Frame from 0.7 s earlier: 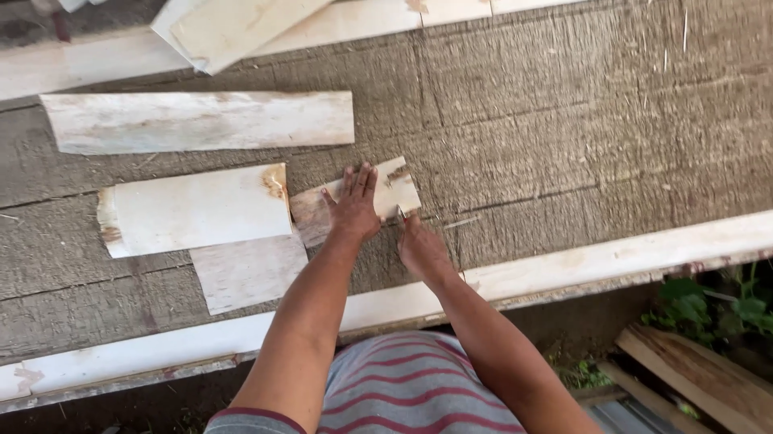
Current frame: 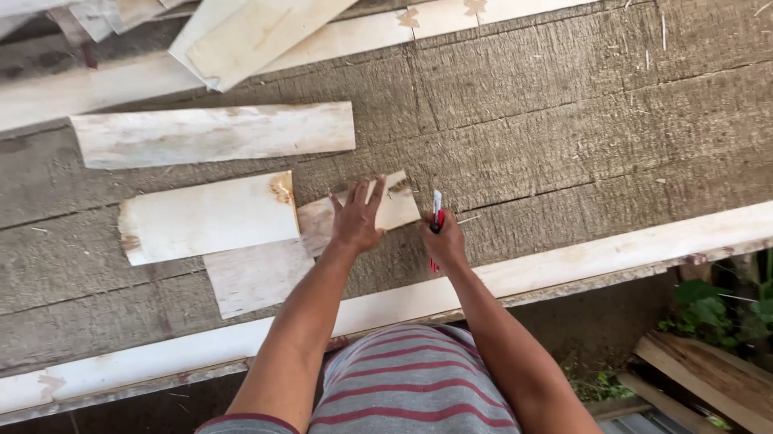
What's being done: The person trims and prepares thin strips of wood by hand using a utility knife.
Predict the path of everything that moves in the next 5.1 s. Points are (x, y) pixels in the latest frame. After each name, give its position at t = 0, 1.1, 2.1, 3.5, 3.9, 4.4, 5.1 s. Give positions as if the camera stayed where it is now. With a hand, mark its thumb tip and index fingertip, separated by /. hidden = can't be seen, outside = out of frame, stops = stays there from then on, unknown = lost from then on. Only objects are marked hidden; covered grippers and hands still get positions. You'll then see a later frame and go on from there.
short wood veneer piece with brown knot: (359, 212) (356, 214) (371, 224) (354, 199) stops
red utility knife: (436, 225) (435, 205) (433, 195) (410, 208) (408, 207) (410, 215) (413, 196)
left hand: (384, 233)/(383, 179) (376, 238)/(387, 188) (386, 253)/(392, 198) (378, 186)/(375, 162) (393, 194)/(374, 161) (394, 193)/(374, 160) (386, 207)/(375, 169)
right hand: (421, 226)/(430, 224) (420, 190)/(422, 185) (407, 199)/(413, 191) (407, 214)/(411, 218) (404, 218)/(411, 219) (410, 227)/(418, 218) (408, 199)/(412, 199)

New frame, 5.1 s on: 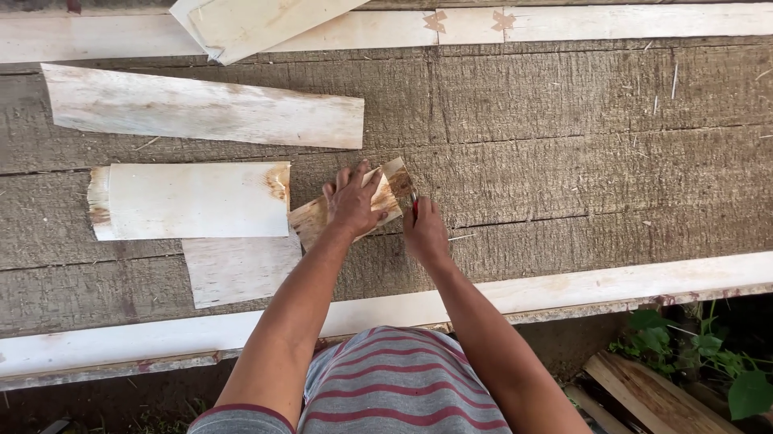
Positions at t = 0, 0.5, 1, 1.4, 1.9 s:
red utility knife: (414, 209) (387, 184) (385, 182) (385, 181) (398, 200)
left hand: (385, 216)/(380, 175) (369, 200)/(378, 178) (366, 201)/(377, 178) (366, 198)/(377, 179) (382, 212)/(374, 176)
right hand: (409, 211)/(413, 211) (385, 200)/(394, 196) (383, 196)/(390, 196) (380, 193)/(389, 194) (398, 222)/(400, 218)

